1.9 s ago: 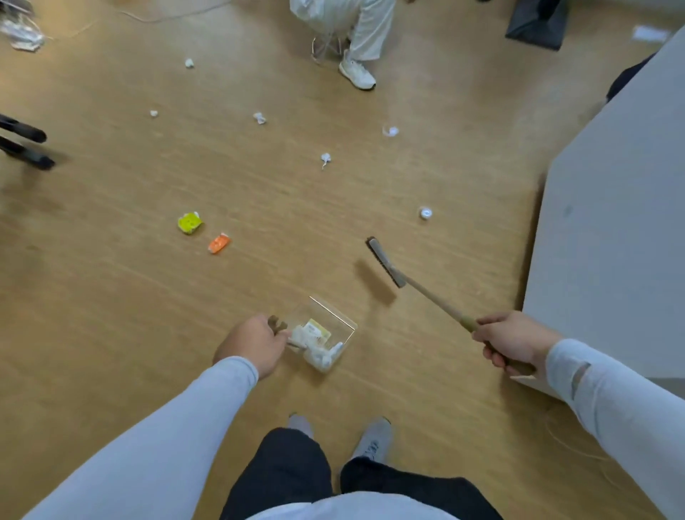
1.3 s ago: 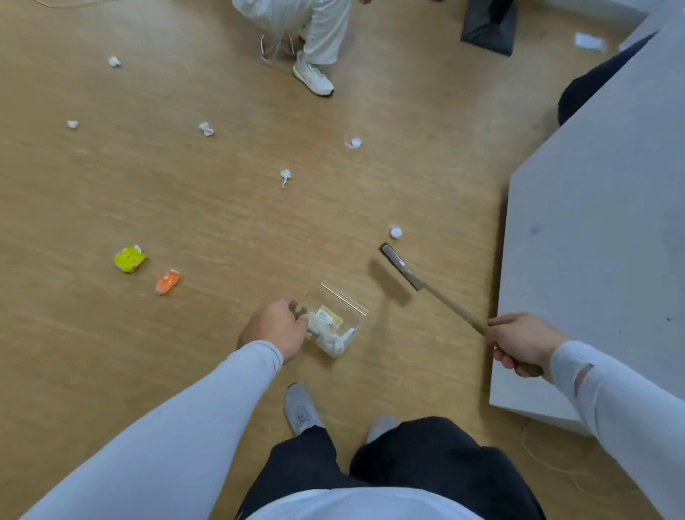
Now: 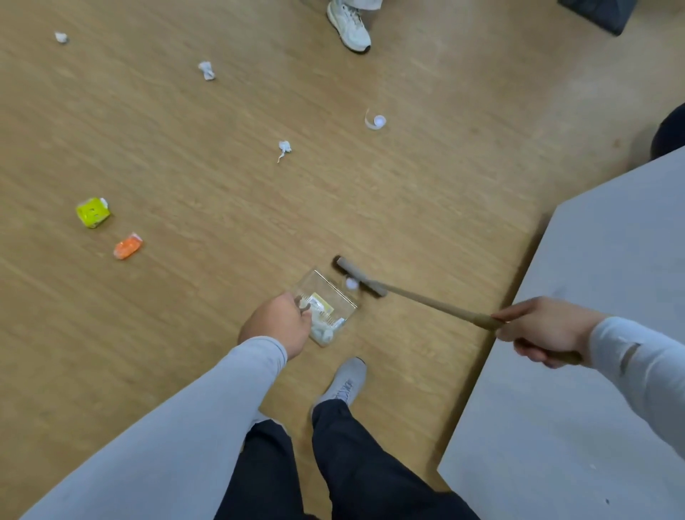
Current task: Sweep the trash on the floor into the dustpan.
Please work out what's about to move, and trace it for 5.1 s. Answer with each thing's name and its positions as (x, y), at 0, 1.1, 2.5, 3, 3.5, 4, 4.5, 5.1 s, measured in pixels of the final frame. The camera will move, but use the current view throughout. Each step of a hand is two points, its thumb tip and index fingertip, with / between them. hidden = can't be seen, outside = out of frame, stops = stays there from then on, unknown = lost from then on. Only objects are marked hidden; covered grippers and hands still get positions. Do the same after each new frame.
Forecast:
broom with wooden grip: (433, 303) (403, 182) (430, 21) (426, 27) (377, 3) (294, 17) outside outside
clear long-handled dustpan: (323, 307) (302, 224) (356, 66) (358, 68) (322, 64) (252, 74) (235, 70) (173, 1)
white round lid with strip: (378, 121) (378, 121) hidden hidden (326, 58) (249, 70) (233, 66) outside
pile of white paper scraps: (322, 319) (305, 234) (358, 73) (363, 77) (330, 74) (260, 84) (246, 79) (184, 13)
left hand: (306, 305)/(297, 306) (276, 228)/(267, 237) (349, 68)/(343, 78) (348, 69)/(343, 80) (290, 68)/(286, 81) (234, 74)/(231, 86) (228, 72)/(226, 86) (142, 7)/(145, 23)
right hand: (506, 338)/(494, 327) (453, 221)/(449, 221) (475, 26)/(474, 40) (482, 23)/(466, 25) (431, 7)/(424, 19) (337, 21)/(336, 36) outside outside

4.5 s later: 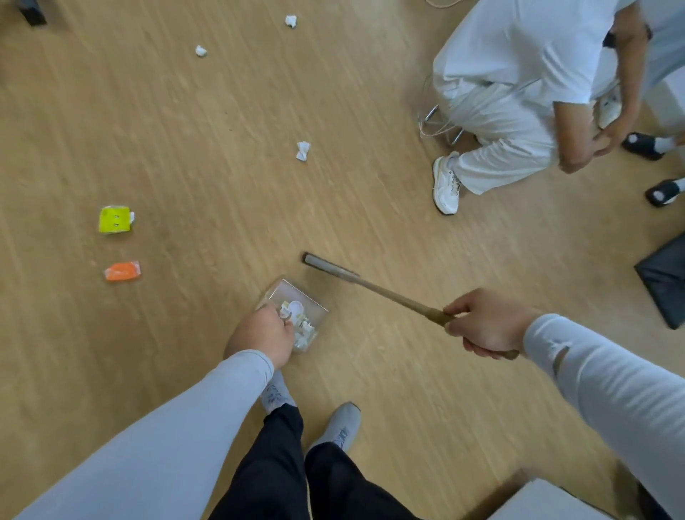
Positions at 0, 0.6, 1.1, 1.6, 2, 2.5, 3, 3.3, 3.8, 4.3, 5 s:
broom with wooden grip: (394, 297) (370, 212) (385, 92) (369, 37) (366, 48) (358, 43) (370, 47) (371, 52) (368, 46) (364, 41) outside
clear long-handled dustpan: (294, 314) (269, 258) (293, 136) (306, 83) (300, 73) (302, 70) (301, 73) (300, 76) (302, 78) (302, 82) (276, 32)
white round lid with strip: (295, 308) (264, 245) (299, 93) (310, 37) (299, 27) (302, 24) (300, 26) (299, 29) (300, 32) (291, 9) outside
folded white paper piece: (303, 151) (303, 151) (303, 151) (303, 151) (310, 57) (307, 42) (309, 59) (307, 64) (309, 52) (289, 51) (267, 6)
pile of white paper scraps: (300, 330) (272, 275) (295, 148) (309, 93) (310, 84) (311, 82) (310, 85) (309, 87) (310, 90) (309, 92) (280, 42)
left hand: (285, 317)/(276, 323) (234, 254)/(228, 264) (264, 138)/(259, 147) (285, 84)/(282, 93) (291, 70)/(287, 79) (292, 69)/(287, 74) (290, 68)/(286, 75) (290, 68)/(285, 78) (291, 69)/(287, 80) (290, 71)/(286, 82) (243, 51)/(235, 60)
right hand: (453, 327)/(444, 328) (425, 243)/(424, 252) (427, 114)/(425, 123) (407, 52)/(404, 60) (415, 39)/(414, 50) (405, 47)/(401, 56) (426, 35)/(423, 42) (421, 40)/(419, 49) (417, 43)/(415, 52) (421, 27)/(419, 37) outside/(398, 9)

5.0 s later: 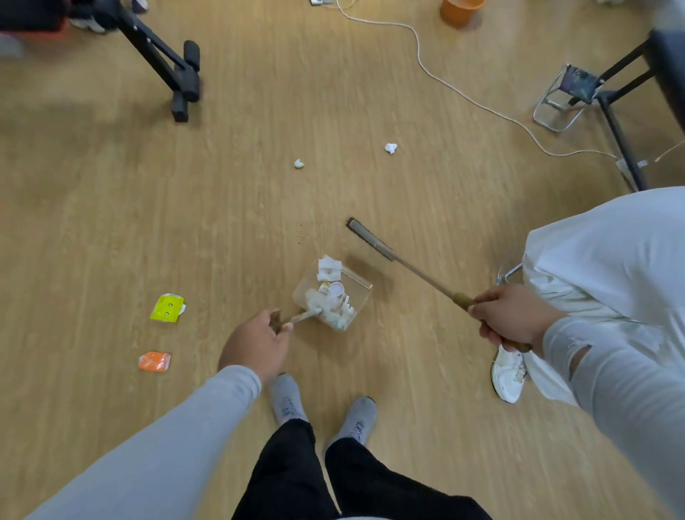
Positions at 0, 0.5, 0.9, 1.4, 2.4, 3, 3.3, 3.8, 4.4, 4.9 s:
broom with wooden grip: (426, 279) (420, 183) (467, 127) (503, 78) (464, 23) (461, 29) (459, 22) (412, 5) (338, 22) (345, 7)
clear long-handled dustpan: (331, 297) (313, 185) (371, 135) (411, 96) (399, 63) (405, 64) (404, 70) (365, 57) (309, 72) (302, 71)
white round lid with strip: (336, 289) (360, 196) (377, 130) (416, 93) (398, 63) (405, 64) (405, 69) (367, 54) (310, 70) (303, 69)
folded white paper piece: (330, 269) (330, 180) (347, 173) (359, 168) (353, 168) (354, 172) (352, 172) (326, 168) (292, 181) (292, 181)
pile of white paper scraps: (331, 308) (311, 192) (369, 143) (410, 104) (403, 70) (408, 72) (408, 78) (367, 63) (314, 79) (308, 77)
left hand: (285, 322)/(278, 318) (247, 273)/(240, 258) (316, 190)/(305, 182) (373, 104)/(363, 107) (395, 67)/(393, 72) (392, 65)/(393, 71) (393, 68)/(387, 77) (348, 62)/(339, 72) (297, 76)/(295, 82) (294, 74)/(292, 85)
right hand: (477, 313)/(475, 320) (464, 220)/(459, 229) (503, 153)/(500, 160) (535, 98)/(532, 107) (490, 26)/(490, 35) (516, 14)/(508, 19) (499, 18)/(494, 24) (454, 6)/(458, 15) (371, 18)/(367, 31) outside

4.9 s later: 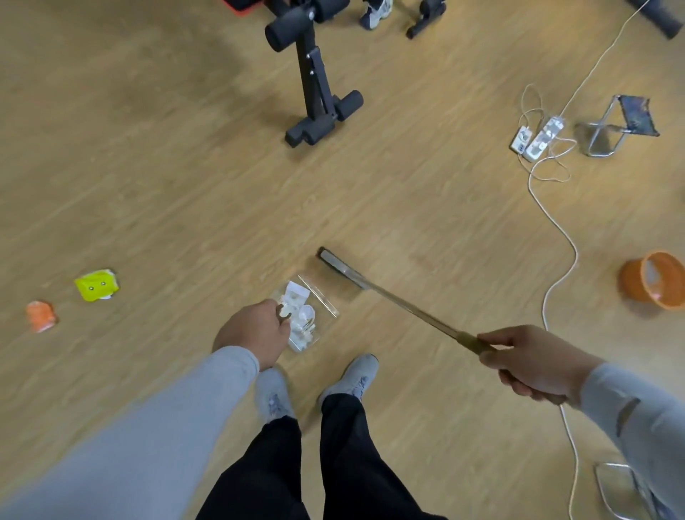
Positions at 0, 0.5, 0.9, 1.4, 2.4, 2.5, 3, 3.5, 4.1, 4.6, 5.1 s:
broom with wooden grip: (415, 310) (396, 295) (315, 285) (201, 299) outside outside outside outside outside outside outside
clear long-handled dustpan: (302, 314) (278, 324) (181, 363) (61, 439) outside outside outside outside outside outside outside
yellow-green wrapper: (96, 284) (96, 284) (96, 284) (96, 284) (96, 284) (96, 284) (96, 284) outside outside outside outside
white round lid with strip: (306, 313) (289, 321) (195, 355) (74, 421) outside outside outside outside hidden hidden hidden
folded white paper piece: (296, 294) (276, 303) (166, 339) (22, 422) outside outside outside outside outside outside outside
pile of white paper scraps: (300, 328) (277, 336) (179, 377) (66, 453) outside outside outside outside outside outside outside
left hand: (285, 314)/(275, 318) (242, 327)/(236, 329) (111, 380)/(107, 383) outside outside outside outside outside outside outside outside
right hand: (487, 356)/(474, 340) (449, 338)/(443, 328) (382, 318)/(394, 330) (276, 302)/(282, 314) outside outside outside outside outside outside outside

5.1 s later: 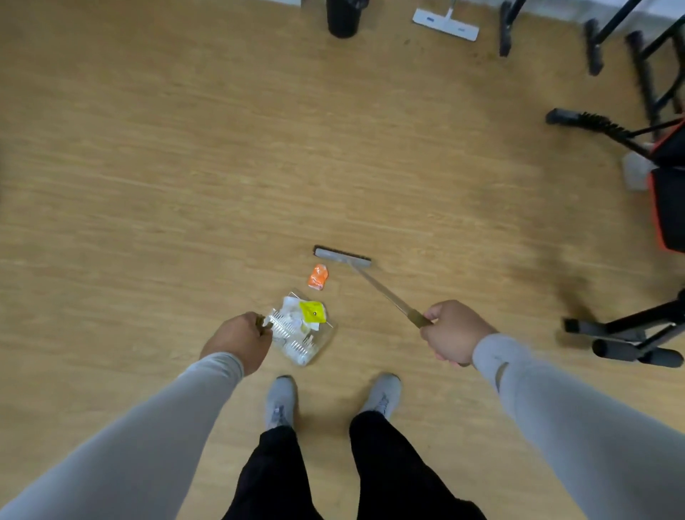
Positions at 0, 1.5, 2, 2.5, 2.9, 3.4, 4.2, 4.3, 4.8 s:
broom with wooden grip: (385, 292) (350, 302) (419, 260) (480, 219) (435, 149) (359, 46) outside outside outside
clear long-handled dustpan: (299, 329) (253, 302) (301, 240) (376, 207) (342, 146) (258, 42) outside outside outside
yellow-green wrapper: (312, 311) (280, 299) (333, 232) (410, 198) (371, 136) (285, 29) outside outside outside
orange wrapper: (318, 277) (254, 274) (300, 208) (375, 175) (339, 117) (253, 14) outside outside outside
pile of white paper scraps: (294, 332) (245, 304) (292, 244) (369, 212) (334, 149) (251, 45) outside outside outside
left hand: (265, 326)/(260, 329) (207, 291)/(207, 287) (245, 234)/(237, 241) (316, 206)/(304, 215) (283, 141)/(274, 154) (209, 39)/(205, 57) outside outside outside
right hand: (429, 330)/(421, 329) (393, 346)/(385, 361) (459, 311)/(448, 318) (524, 261)/(517, 267) (476, 190)/(469, 196) (396, 76)/(392, 84) outside outside outside

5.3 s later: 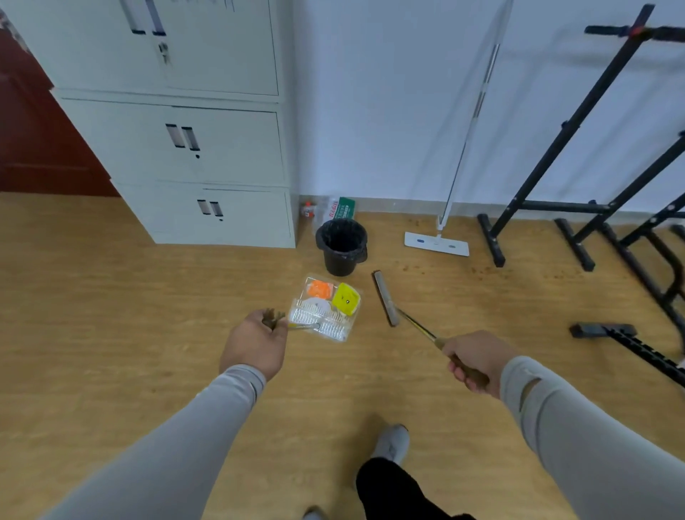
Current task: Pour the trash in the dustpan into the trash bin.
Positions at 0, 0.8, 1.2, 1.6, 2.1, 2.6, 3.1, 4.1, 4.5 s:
broom with wooden grip: (420, 326) (433, 205) (412, 184) (412, 178) stops
clear long-handled dustpan: (325, 308) (353, 176) (336, 157) (341, 152) (348, 151) (353, 154) (358, 157) stops
yellow-green wrapper: (346, 299) (370, 172) (351, 157) (355, 155) (360, 160) (362, 166) (364, 171) hidden hidden
orange wrapper: (320, 289) (352, 160) (337, 143) (345, 139) (358, 145) (364, 151) (370, 157) hidden hidden
pile of white paper scraps: (318, 312) (347, 175) (330, 156) (335, 150) (344, 150) (351, 151) (358, 154) (363, 162) (366, 164)
left hand: (281, 316)/(272, 317) (316, 167)/(303, 172) (309, 150)/(301, 155) (320, 147)/(313, 149) (337, 152)/(329, 153) (346, 158)/(339, 159) (353, 167)/(349, 166) (347, 172)/(351, 173) (343, 175)/(350, 178)
right hand: (448, 356)/(448, 364) (449, 226)/(452, 230) (428, 201)/(427, 208) (427, 197)/(426, 201) (423, 199)/(420, 207) (418, 203)/(413, 212) (417, 202)/(412, 210) (414, 199)/(409, 205) (416, 200)/(411, 203)

